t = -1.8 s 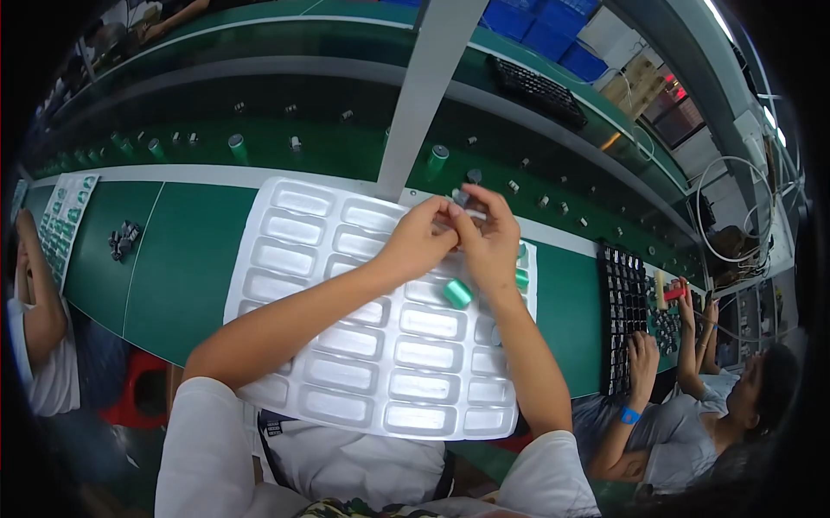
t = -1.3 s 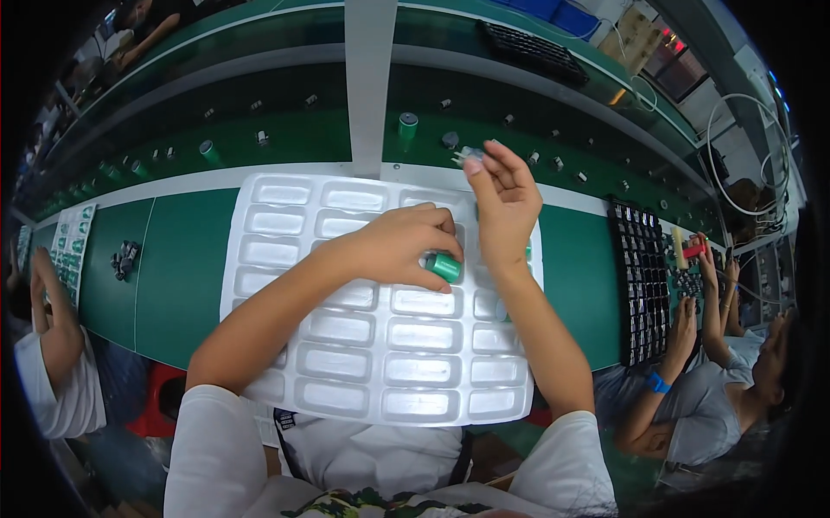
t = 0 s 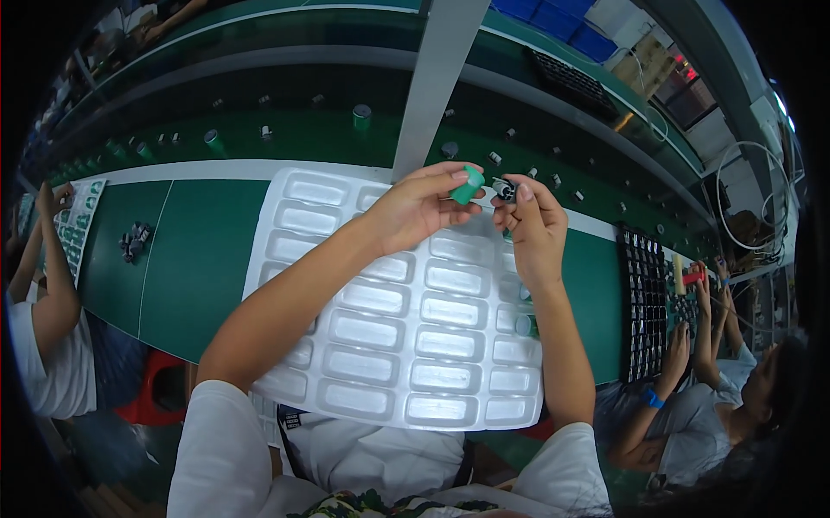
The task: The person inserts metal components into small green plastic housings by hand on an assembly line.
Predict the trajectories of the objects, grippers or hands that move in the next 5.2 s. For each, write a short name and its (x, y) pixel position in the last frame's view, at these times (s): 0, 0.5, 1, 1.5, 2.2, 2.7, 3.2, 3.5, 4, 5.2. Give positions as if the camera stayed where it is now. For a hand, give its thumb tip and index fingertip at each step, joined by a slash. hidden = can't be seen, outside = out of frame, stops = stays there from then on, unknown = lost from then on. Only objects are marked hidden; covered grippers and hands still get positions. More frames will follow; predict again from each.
green cylindrical housing: (467, 185) (465, 195) (460, 206) (461, 209) (481, 142) stops
green cylindrical housing: hidden hidden hidden hidden (517, 233) (525, 232) (513, 192) (512, 190) (519, 194) (511, 198)
metal component with gray cap: (504, 190) (487, 191) (472, 208) (471, 216) (487, 134) (493, 141) stops
metal component with gray cap: hidden hidden hidden hidden hidden (545, 160) (596, 214) (594, 212) (575, 213) (528, 203)
left hand: (461, 171)/(480, 172) (466, 177)/(475, 187) (472, 181)/(476, 202) (493, 227)/(485, 236) (487, 295)/(511, 264) (515, 259)/(511, 224) (510, 194)/(509, 174) (499, 174)/(504, 180) (505, 180)/(510, 176) (523, 203)/(528, 202)
right hand: (518, 191)/(507, 175) (496, 204)/(506, 172) (482, 226)/(491, 195) (478, 232)/(489, 203) (463, 142)/(476, 122) (480, 147)/(490, 137) (553, 189)/(544, 177) (551, 194)/(539, 180) (522, 213)/(534, 189) (519, 218)/(529, 194)

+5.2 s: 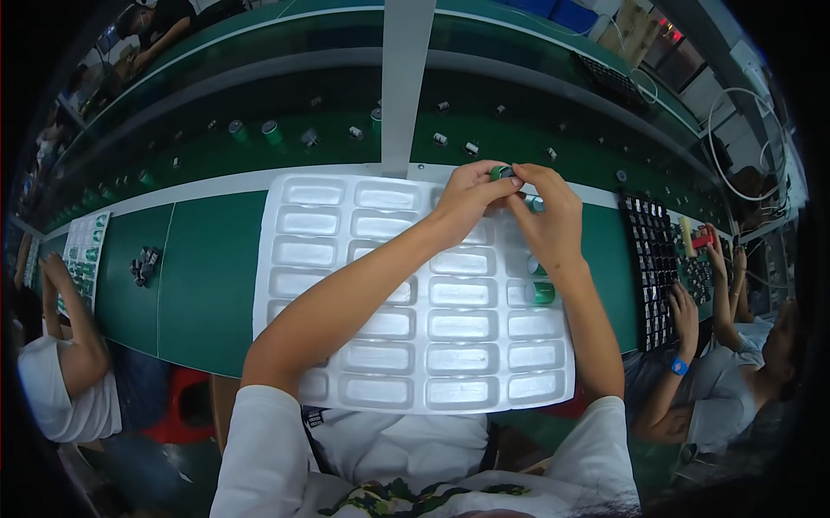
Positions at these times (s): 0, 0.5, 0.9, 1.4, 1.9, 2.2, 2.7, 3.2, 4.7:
green cylindrical housing: (498, 174) (516, 178) (508, 175) (525, 169) (510, 121) (504, 127) (421, 111) stops
green cylindrical housing: (542, 293) (542, 293) (542, 293) (542, 293) (542, 293) (542, 293) (531, 286) (499, 199) (497, 156)
metal component with gray cap: (507, 172) (528, 183) (525, 179) (539, 175) (512, 116) (505, 121) (421, 107) stops
left hand: (517, 179)/(522, 178) (499, 159)/(514, 162) (514, 183)/(517, 172) (529, 194)/(524, 186) (541, 230)/(530, 172) (546, 308)/(566, 257) (521, 301)/(543, 283) (500, 187)/(511, 181) (480, 162)/(499, 152)
right hand: (515, 195)/(521, 169) (515, 196)/(520, 173) (511, 192)/(516, 173) (526, 194)/(531, 174) (502, 118)/(510, 96) (497, 129)/(501, 117) (482, 143)/(487, 137) (547, 143)/(535, 132) (531, 187)/(538, 173)

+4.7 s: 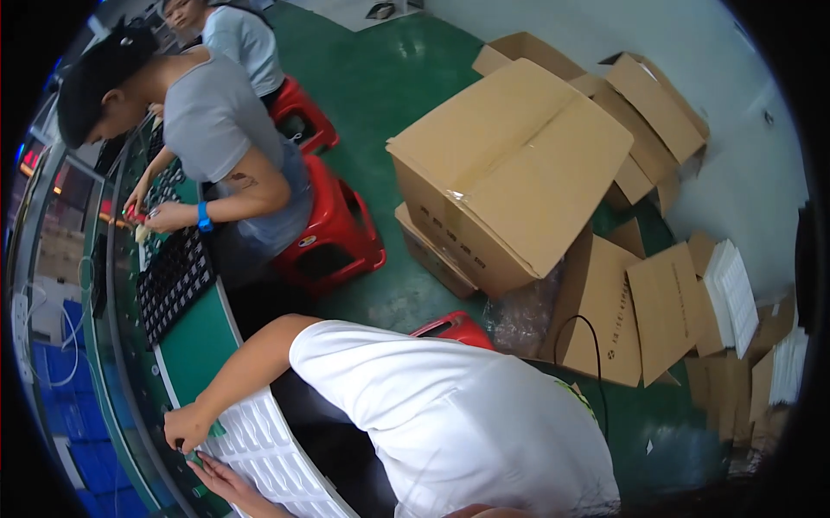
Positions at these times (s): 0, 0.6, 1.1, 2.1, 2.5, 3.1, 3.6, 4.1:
green cylindrical housing: (195, 458) (186, 446) (187, 433) (188, 443) (193, 457) (200, 475) (207, 485) (207, 485)
green cylindrical housing: hidden hidden hidden hidden hidden (223, 432) (208, 444) (194, 464)
metal component with gray cap: hidden (180, 443) (181, 431) (184, 441) (189, 457) (196, 475) (203, 486) (203, 486)
left hand: (205, 465)/(192, 454) (184, 453)/(184, 448) (183, 453)/(184, 446) (190, 443)/(187, 452) (223, 415)/(202, 415) (232, 424)/(219, 416) (214, 435)/(199, 429) (191, 468)/(187, 459)
right hand: (190, 454)/(181, 449) (182, 442)/(175, 442) (182, 411)/(173, 413) (184, 423)/(172, 424) (163, 453)/(158, 446) (202, 478)/(188, 472) (188, 461)/(184, 454) (163, 437)/(168, 449)

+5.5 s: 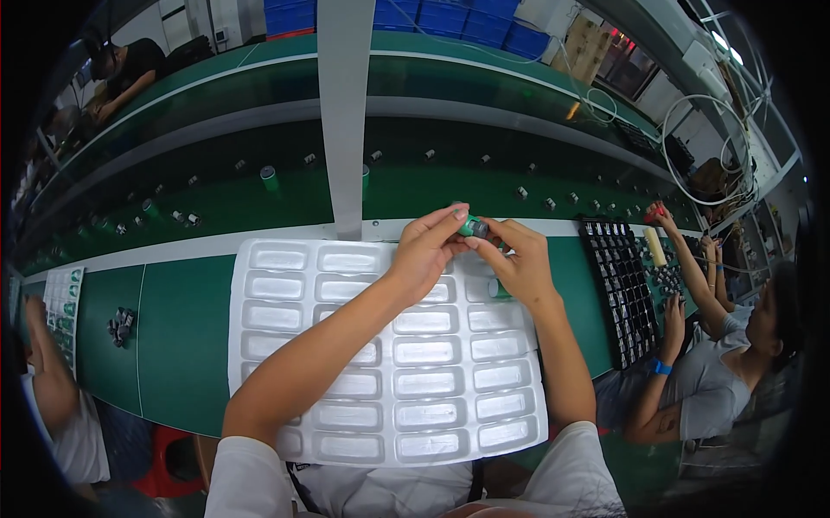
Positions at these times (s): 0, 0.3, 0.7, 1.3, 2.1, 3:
green cylindrical housing: (466, 225) (471, 227) (462, 229) (444, 178) hidden hidden
green cylindrical housing: (499, 287) (499, 287) (499, 287) (508, 281) (525, 257) (477, 220)
metal component with gray cap: (480, 229) (485, 231) (476, 229) (445, 171) hidden hidden
metal component with gray cap: (441, 207) (441, 207) (441, 207) (441, 207) (499, 193) (483, 215)
left hand: (459, 210)/(473, 207) (488, 232)/(490, 234) (489, 239)/(475, 234) (507, 314)/(518, 299) (517, 293)/(513, 281) (479, 204)/(477, 204)
right hand: (475, 244)/(480, 221) (479, 248)/(487, 223) (474, 242)/(487, 231) (438, 179)/(460, 167) (531, 190)/(523, 178) (515, 209)/(516, 191)

